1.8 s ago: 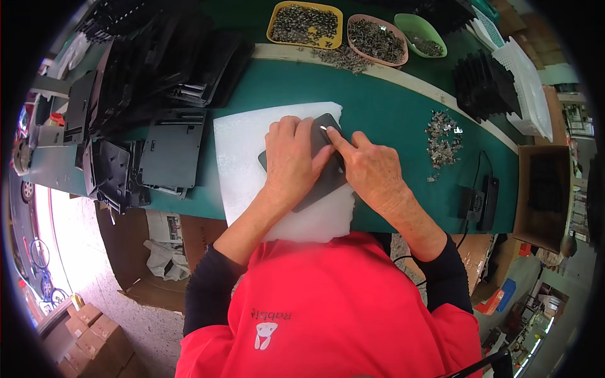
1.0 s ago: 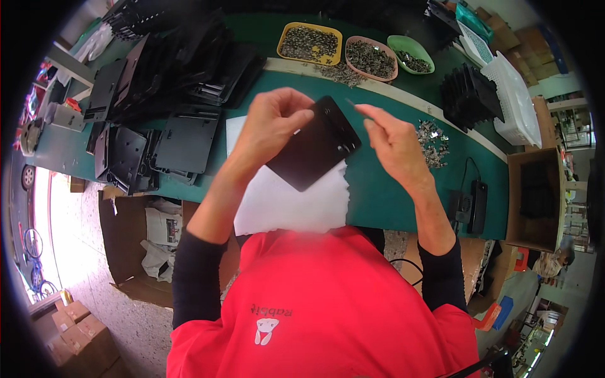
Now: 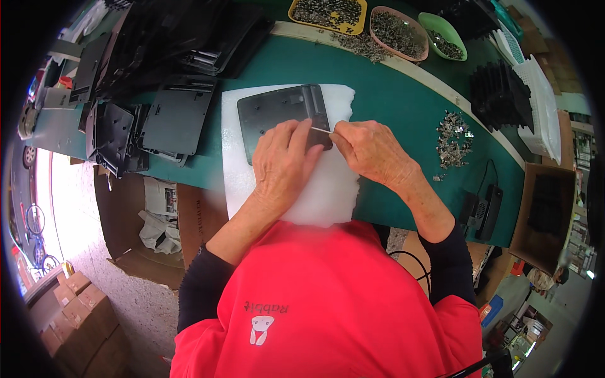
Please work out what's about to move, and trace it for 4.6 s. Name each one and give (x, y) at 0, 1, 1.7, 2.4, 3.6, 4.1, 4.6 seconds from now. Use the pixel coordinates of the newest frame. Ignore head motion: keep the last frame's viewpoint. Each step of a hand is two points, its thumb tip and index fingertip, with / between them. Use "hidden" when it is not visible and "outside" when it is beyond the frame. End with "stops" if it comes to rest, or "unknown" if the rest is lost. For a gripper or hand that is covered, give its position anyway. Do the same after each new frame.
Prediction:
small screwdriver with yellowish handle: (331, 133) (327, 148) (347, 119) (334, 107) (338, 88) (338, 61) hidden
left hand: (311, 147)/(309, 124) (310, 151)/(312, 139) (312, 143)/(307, 133) (317, 144)/(303, 115) (319, 149)/(309, 123) (321, 147)/(318, 111) (319, 147)/(318, 128)
right hand: (345, 141)/(347, 141) (339, 154)/(341, 154) (352, 126)/(354, 133) (335, 112)/(340, 115) (325, 94)/(324, 90) (319, 64)/(323, 68) (306, 96)/(311, 93)

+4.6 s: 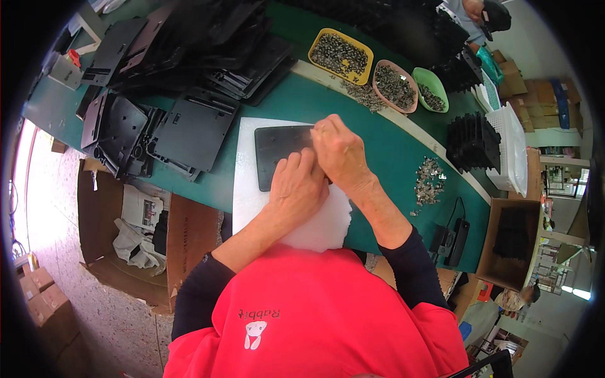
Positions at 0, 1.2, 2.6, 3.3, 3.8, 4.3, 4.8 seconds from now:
black plastic plate: (291, 154) (446, 122) (478, 143) (484, 139) stops
black plastic plate: (192, 131) (192, 131) (192, 131) (196, 127) (331, 167) (326, 174) (329, 168)
small screwdriver with yellowish handle: hidden (424, 173) hidden hidden (428, 160) (432, 170) (379, 179)
left hand: (319, 181)/(320, 164) (460, 117)/(461, 110) (304, 110)/(311, 94) (195, 148)/(172, 111) (324, 195)/(313, 153) (322, 207)/(317, 171) (346, 179)/(353, 173)
right hand: (314, 134)/(319, 132) (439, 154)/(422, 149) (501, 150)/(497, 148) (465, 133)/(460, 127) (425, 165)/(425, 165) (418, 169)/(420, 171) (354, 183)/(356, 179)

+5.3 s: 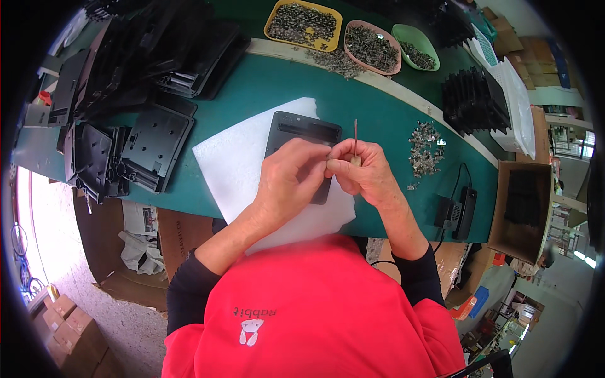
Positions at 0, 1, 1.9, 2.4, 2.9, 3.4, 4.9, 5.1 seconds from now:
black plastic plate: (301, 151) (296, 177) (295, 178) (297, 177) (296, 181) (298, 182) (302, 166) (302, 167)
small screwdriver with yellowish handle: (355, 156) (356, 152) (328, 157) (340, 146) (321, 146) (321, 149) (282, 137) (283, 139)
left hand: (318, 165)/(327, 151) (300, 174)/(288, 133) (302, 176)/(292, 135) (305, 175)/(291, 136) (309, 178)/(296, 137) (305, 179)/(309, 143) (290, 173)/(275, 139) (286, 174)/(274, 139)
right hand: (330, 164)/(328, 159) (329, 153)/(329, 146) (316, 146)/(317, 141) (345, 153)/(339, 138) (335, 172)/(324, 142) (332, 176)/(327, 157) (300, 165)/(289, 133) (296, 165)/(294, 141)

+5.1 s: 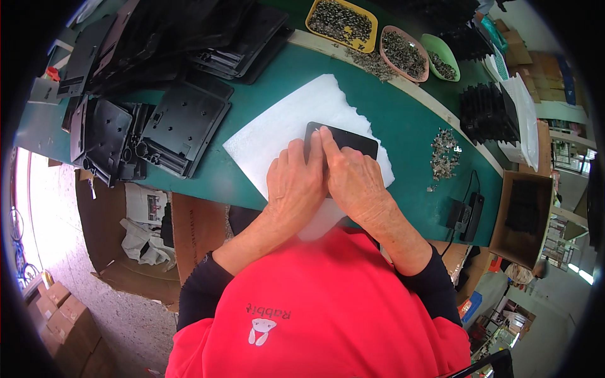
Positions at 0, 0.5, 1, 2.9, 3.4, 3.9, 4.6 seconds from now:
small screwdriver with yellowish handle: (320, 132) (325, 133) (330, 134) (410, 102) (396, 90) (396, 118) (389, 134)
left hand: (319, 167)/(313, 131) (328, 169)/(325, 141) (326, 170)/(315, 132) (329, 146)/(339, 123) (354, 123)/(353, 107) (366, 117)/(364, 113) (312, 152)/(308, 124)
right hand: (332, 160)/(330, 136) (323, 149)/(324, 141) (349, 162)/(339, 137) (396, 98)/(393, 97) (383, 83)/(384, 82) (373, 114)/(372, 114) (374, 135)/(374, 138)

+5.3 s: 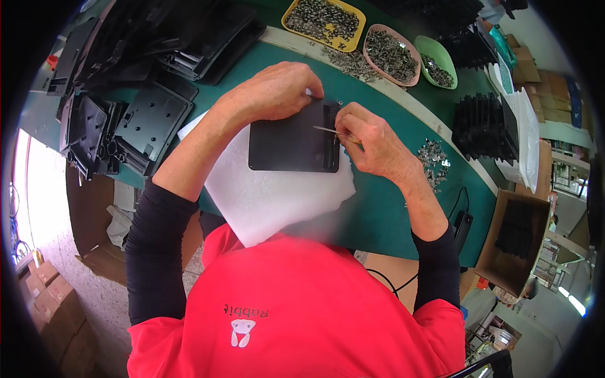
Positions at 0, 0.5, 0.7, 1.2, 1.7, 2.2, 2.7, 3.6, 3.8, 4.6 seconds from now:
black plastic plate: (294, 135) (295, 136) (295, 134) (285, 144) stops
small screwdriver with yellowish handle: (343, 135) (331, 141) (326, 124) (329, 144) (327, 144) (325, 142) (331, 105) (339, 52) (341, 56) (357, 48)
left hand: (305, 99)/(315, 96) (307, 99)/(314, 95) (300, 96)/(316, 93) (304, 129)/(298, 96) (307, 133)/(298, 99) (308, 133)/(298, 100) (308, 135)/(300, 106) (299, 141)/(296, 104) stops
right hand: (347, 134)/(347, 131) (343, 140)/(342, 135) (340, 131)/(339, 128) (345, 164)/(337, 140) (338, 175)/(334, 141) (335, 175)/(333, 139) (331, 164)/(333, 164) (351, 60)/(347, 57) (357, 65)/(347, 56) (347, 49)/(346, 48)

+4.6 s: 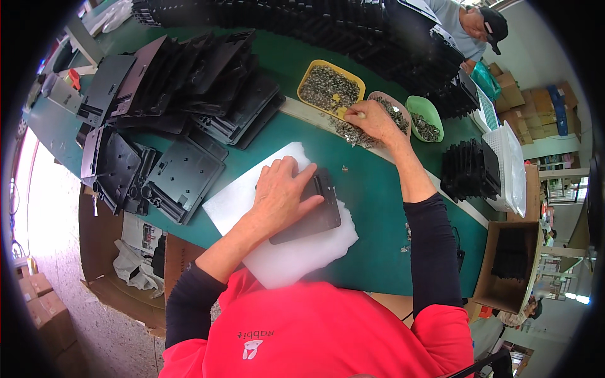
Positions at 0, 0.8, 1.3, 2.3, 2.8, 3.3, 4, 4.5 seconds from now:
small screwdriver with yellowish handle: (358, 114) (328, 172) (324, 176) (326, 149) (331, 155) (330, 175) (320, 179) hidden
left hand: (315, 199)/(312, 168) (317, 196)/(313, 170) (315, 197)/(307, 170) (300, 191)/(303, 168) (305, 189)/(304, 171) (308, 179)/(306, 169) stops
right hand: (350, 116)/(348, 114) (331, 173)/(330, 173) (330, 176)/(332, 176) (322, 178)/(327, 165) (319, 175)/(320, 172) (342, 195)/(331, 173) (333, 206)/(326, 177) (318, 200)/(316, 192)

